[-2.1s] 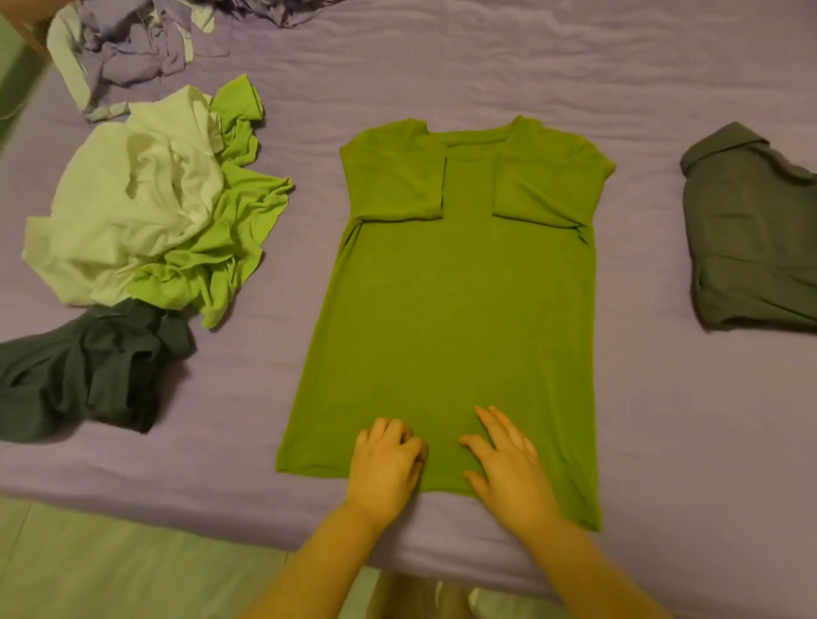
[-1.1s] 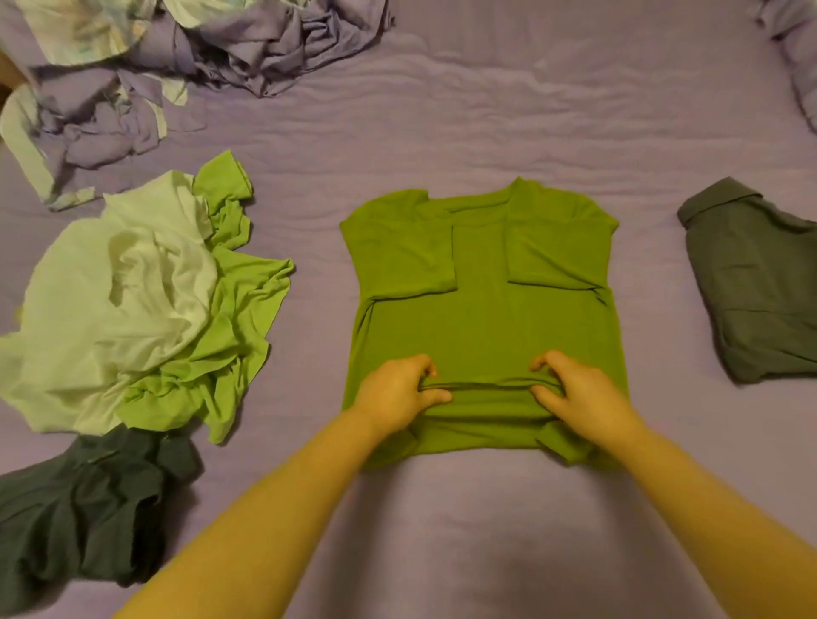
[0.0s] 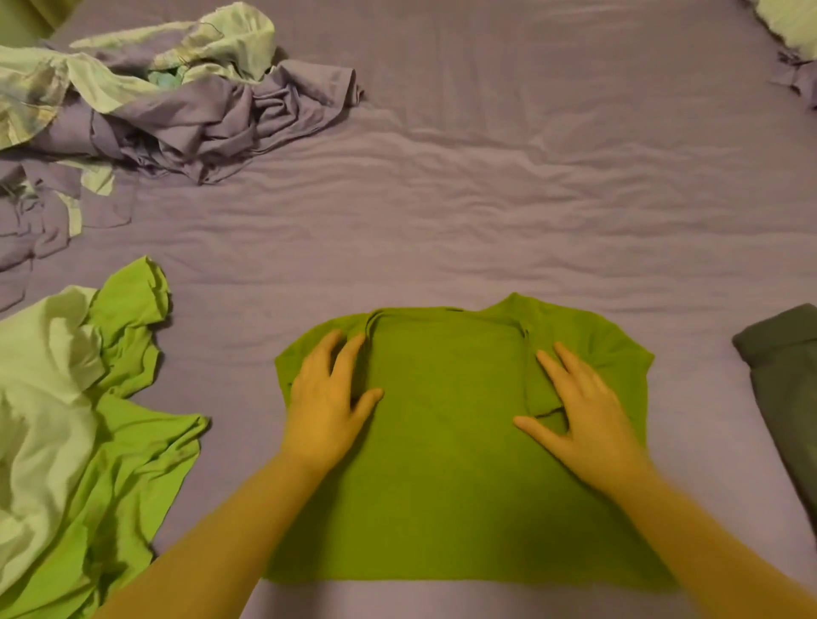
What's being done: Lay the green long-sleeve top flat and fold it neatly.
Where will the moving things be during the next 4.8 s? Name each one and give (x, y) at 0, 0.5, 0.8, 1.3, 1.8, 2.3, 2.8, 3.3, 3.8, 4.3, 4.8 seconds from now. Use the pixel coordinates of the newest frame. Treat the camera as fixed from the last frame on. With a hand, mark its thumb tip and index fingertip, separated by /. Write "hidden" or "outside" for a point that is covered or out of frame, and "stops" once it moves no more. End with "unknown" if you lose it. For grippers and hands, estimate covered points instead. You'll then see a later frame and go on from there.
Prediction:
green long-sleeve top: (460, 440) (461, 442) (449, 436) (430, 441) (401, 439) (395, 440) (370, 442) (397, 466) (743, 500) outside outside
left hand: (378, 394)/(357, 342) (307, 307)/(282, 291) (545, 440)/(533, 391) (505, 372)/(504, 362) (409, 440)/(391, 387) (377, 431)/(375, 405) (297, 455)/(265, 426) (320, 411)/(353, 405) (672, 428)/(714, 434) outside outside
right hand: (516, 424)/(537, 358) (624, 321)/(640, 320) (599, 392)/(650, 369) (546, 410)/(561, 341) (393, 366)/(359, 349) (376, 360)/(371, 346) (387, 412)/(420, 356) (427, 432)/(419, 398) outside outside outside

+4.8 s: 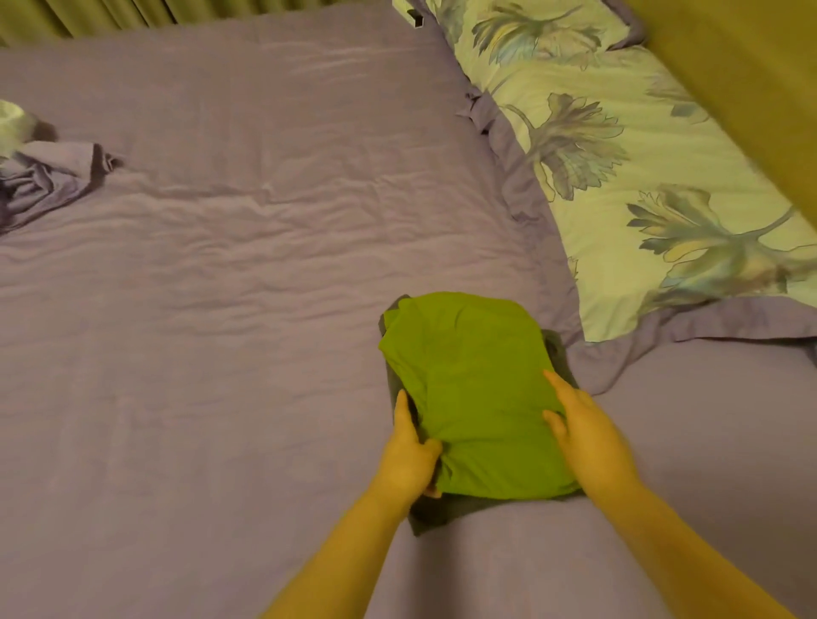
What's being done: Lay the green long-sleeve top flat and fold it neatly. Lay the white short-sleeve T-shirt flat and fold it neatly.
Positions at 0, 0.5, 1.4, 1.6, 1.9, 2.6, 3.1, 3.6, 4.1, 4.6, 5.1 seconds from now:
green long-sleeve top: (483, 396) (439, 416) stops
left hand: (436, 440)/(405, 381) (410, 494)/(413, 469) outside outside unknown
right hand: (544, 407)/(548, 364) (557, 504)/(548, 465) outside outside unknown

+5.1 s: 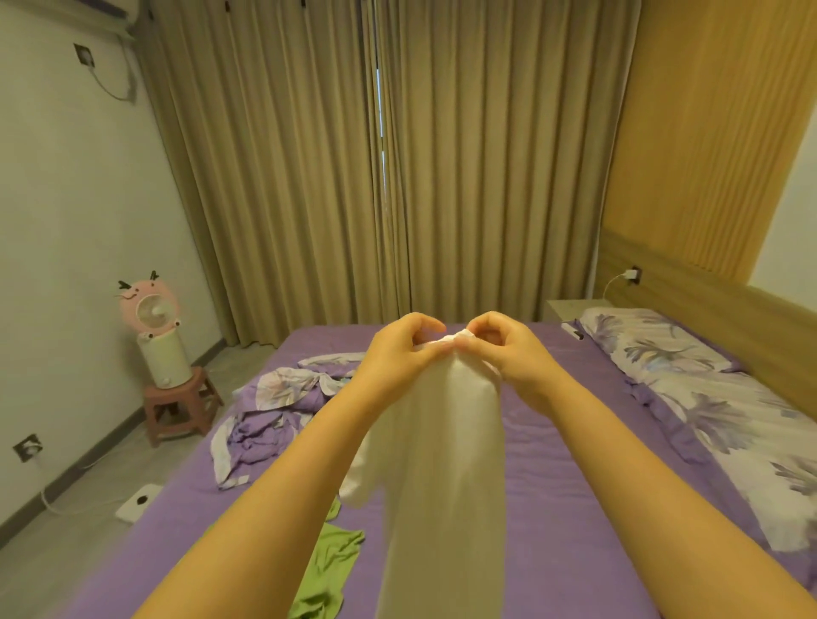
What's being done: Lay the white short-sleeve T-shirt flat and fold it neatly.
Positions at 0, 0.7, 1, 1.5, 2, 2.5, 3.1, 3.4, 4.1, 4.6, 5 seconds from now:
white short-sleeve T-shirt: (444, 472) (417, 452) (436, 461) (438, 478) (427, 492) (435, 485) (541, 518) (567, 535) (560, 573) (526, 577) outside
left hand: (454, 339)/(447, 341) (405, 368)/(406, 336) (386, 418)/(379, 420) (398, 402)/(396, 410) (437, 389)/(438, 399) (466, 425)/(452, 423) (517, 395)/(516, 412) (525, 441)/(513, 439) (458, 501)/(444, 519) (419, 477)/(413, 495) (418, 531)/(411, 546)
right hand: (451, 339)/(462, 341) (400, 318)/(390, 328) (458, 294)/(449, 296) (539, 357)/(530, 363) (450, 394)/(470, 413) (468, 374)/(464, 375) (555, 413)/(547, 408) (580, 437)/(574, 430) (647, 490)/(666, 511) (602, 506)/(608, 513) (556, 555)/(563, 567)

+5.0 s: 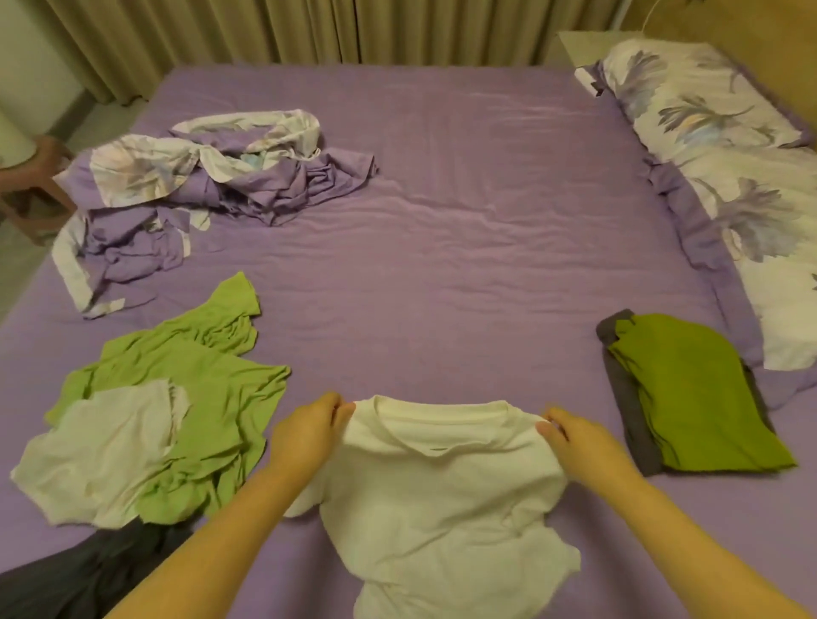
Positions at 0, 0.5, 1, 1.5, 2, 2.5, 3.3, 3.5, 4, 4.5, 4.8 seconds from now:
white short-sleeve T-shirt: (440, 510) (438, 441) (442, 425) (439, 421) (438, 429) (445, 436) (448, 428) (440, 421) (435, 423) (443, 441) (447, 451)
left hand: (347, 398)/(337, 415) (360, 332)/(348, 339) (374, 325)/(370, 321) (523, 370)/(518, 343) (537, 381)/(515, 337) (480, 422)/(466, 398) (340, 377)/(325, 379) (338, 383)/(329, 381) (315, 373)/(300, 363) (323, 407)/(290, 384) (334, 441)/(311, 438)
right hand: (540, 421)/(546, 433) (508, 348)/(526, 347) (501, 331)/(504, 326) (537, 362)/(546, 363) (562, 360)/(566, 354) (509, 397)/(506, 399) (356, 404)/(355, 372) (347, 400)/(357, 360) (328, 402)/(348, 356) (379, 473)/(399, 446) (388, 479)/(413, 473)

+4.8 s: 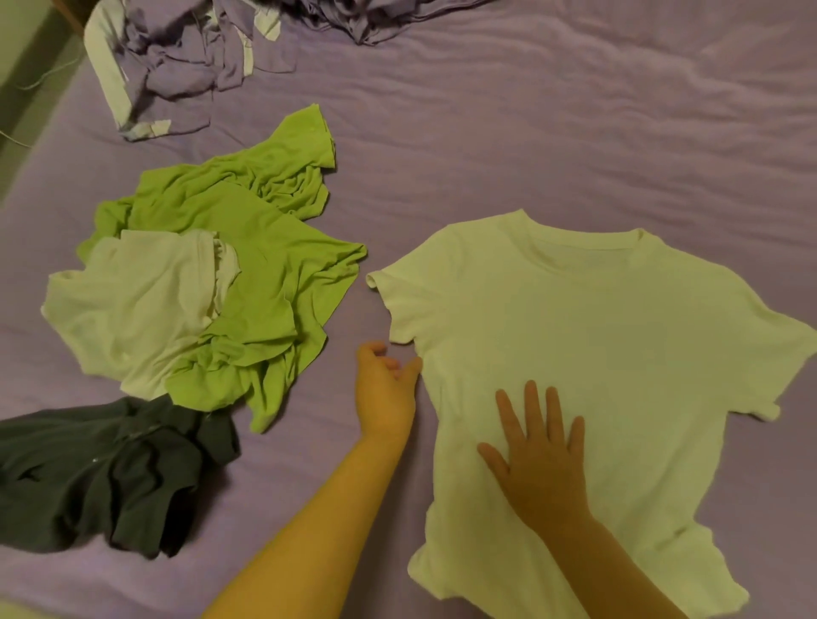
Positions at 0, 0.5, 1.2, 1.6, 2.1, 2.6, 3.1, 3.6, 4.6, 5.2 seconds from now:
white short-sleeve T-shirt: (574, 408) (584, 429) (577, 457) (571, 493) (548, 459) (586, 493) (583, 489) (573, 474) (553, 412) (568, 395)
left hand: (416, 358)/(386, 345) (449, 480)/(459, 510) (441, 578)/(433, 561) (406, 610)/outside outside/(538, 599) outside/(637, 604) outside outside (711, 375)/(715, 315) (678, 293)/(669, 279)
right hand: (486, 426)/(510, 420) (519, 551)/(529, 527) (564, 588)/(581, 526) outside/(587, 561) outside/(700, 596) outside outside outside (754, 370)/(801, 377) (682, 353)/(721, 299)

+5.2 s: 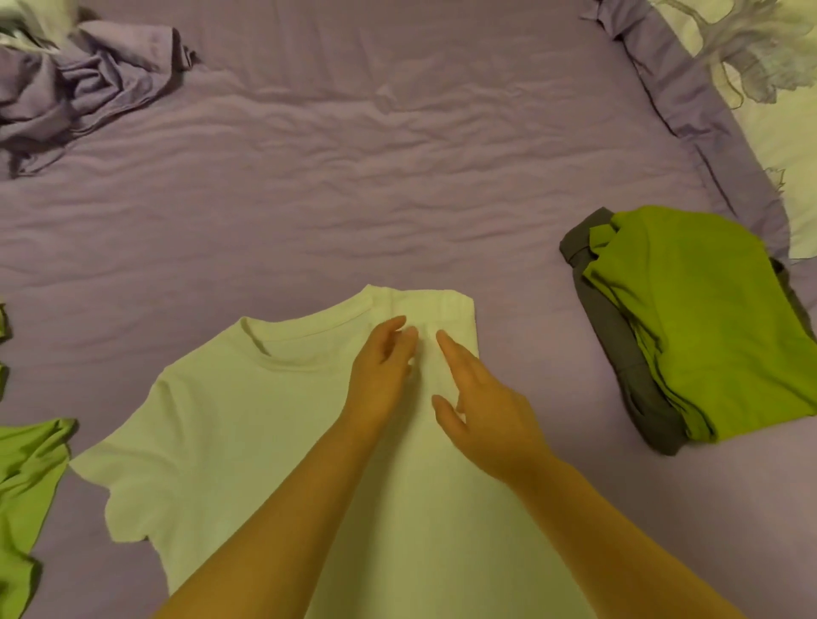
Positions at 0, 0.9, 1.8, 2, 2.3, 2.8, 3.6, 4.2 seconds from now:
white short-sleeve T-shirt: (351, 491) (372, 495) (375, 498) (381, 488) (395, 497) (395, 497) (395, 497) (375, 465)
left hand: (412, 332)/(409, 315) (142, 433)/(119, 384) (177, 392)/(189, 411) (184, 427)/(212, 410) (266, 455)/(226, 406) outside/(352, 576) outside outside
right hand: (437, 392)/(440, 327) (219, 479)/(222, 411) (260, 452)/(270, 399) (274, 476)/(292, 424) (286, 485)/(302, 427) (371, 613)/(364, 536) outside outside

